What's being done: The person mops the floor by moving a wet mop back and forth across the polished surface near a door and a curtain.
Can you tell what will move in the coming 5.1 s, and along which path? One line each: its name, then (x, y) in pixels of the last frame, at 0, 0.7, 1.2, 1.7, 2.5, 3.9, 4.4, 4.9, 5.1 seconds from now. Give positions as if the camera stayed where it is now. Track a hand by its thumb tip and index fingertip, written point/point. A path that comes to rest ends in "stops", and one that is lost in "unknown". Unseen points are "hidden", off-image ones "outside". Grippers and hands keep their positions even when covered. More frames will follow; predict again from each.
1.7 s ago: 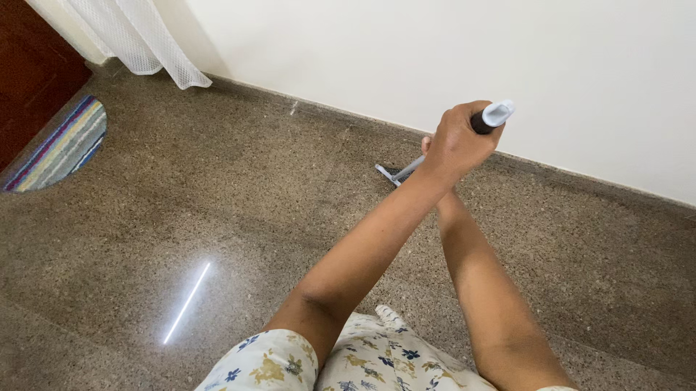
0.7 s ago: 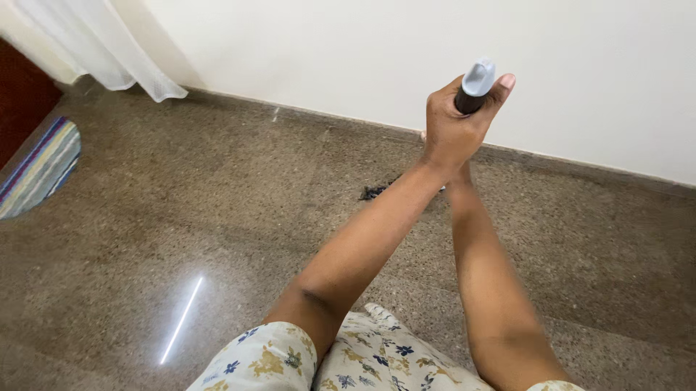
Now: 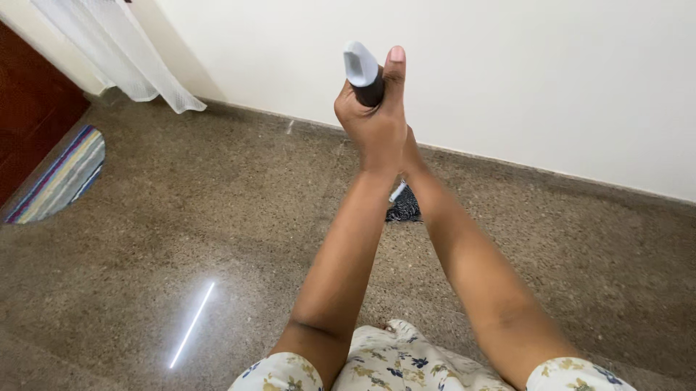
string mop with grey handle: (394, 152) (399, 148) (477, 154) (507, 154) (460, 145) (653, 168) (579, 169) (553, 179) (545, 187)
left hand: (403, 66)/(406, 95) (436, 76)/(431, 98) (558, 64)/(535, 95) (529, 57)/(519, 89) (556, 80)/(530, 100) outside outside/(679, 119) (671, 121)/(623, 140) (630, 153)/(591, 161)
right hand: (368, 128)/(374, 110) (379, 147)/(384, 131) (442, 149)/(448, 145) (464, 156)/(472, 153) (432, 134)/(436, 133) (595, 144)/(598, 124) (519, 155)/(522, 144) (507, 178)/(511, 180) (514, 185)/(519, 186)

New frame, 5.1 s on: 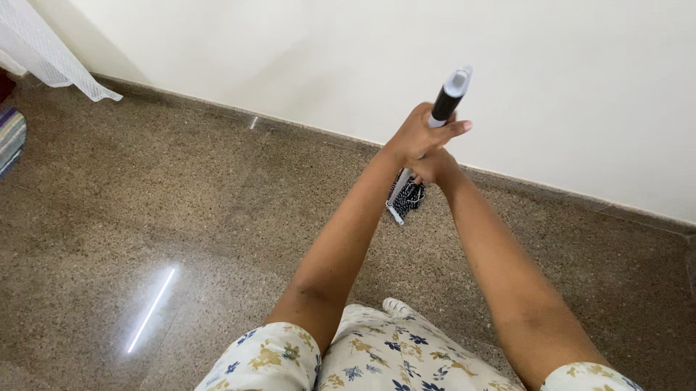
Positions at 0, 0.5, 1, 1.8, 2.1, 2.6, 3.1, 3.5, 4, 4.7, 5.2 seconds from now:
string mop with grey handle: (418, 161) (456, 171) (490, 178) (378, 168) (343, 143) (291, 121) (241, 101) (200, 94) (166, 93) (97, 81) (24, 75)
left hand: (470, 128)/(444, 136) (506, 137)/(488, 153) (548, 145)/(528, 164) (398, 104)/(389, 129) (352, 80)/(343, 107) (276, 56)/(271, 85) (219, 37)/(216, 62) (172, 30)/(174, 50) (131, 28)/(137, 41) (46, 19)/(57, 34) outside
right hand: (399, 161)/(406, 162) (430, 163)/(438, 167) (464, 182)/(475, 181) (361, 160)/(372, 166) (332, 131)/(341, 129) (286, 115)/(296, 109) (236, 95)/(243, 86) (201, 83)/(209, 76) (169, 78)/(179, 71) (103, 65)/(113, 62) (35, 53)/(35, 55)

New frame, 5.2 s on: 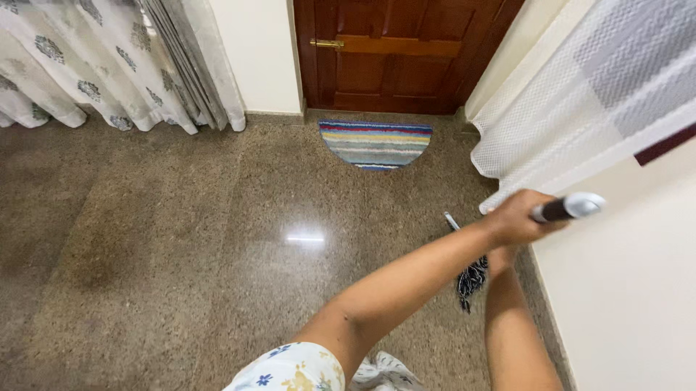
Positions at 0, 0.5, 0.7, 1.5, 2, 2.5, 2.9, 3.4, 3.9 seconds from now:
string mop with grey handle: (496, 235) (417, 149) (408, 127) (473, 110) (445, 154) (372, 144) (333, 148) (354, 145) (416, 128)
left hand: (567, 229)/(560, 229) (456, 99)/(447, 113) (463, 74)/(457, 82) (511, 62)/(493, 85) (468, 122)/(458, 133) (379, 98)/(373, 112) (333, 106)/(330, 121) (378, 100)/(371, 112) (463, 84)/(453, 98)
right hand: (518, 208)/(511, 200) (415, 129)/(414, 125) (403, 123)/(412, 114) (458, 90)/(454, 85) (415, 146)/(420, 132) (355, 147)/(363, 138) (321, 141)/(328, 141) (346, 147)/(352, 134) (403, 144)/(404, 130)

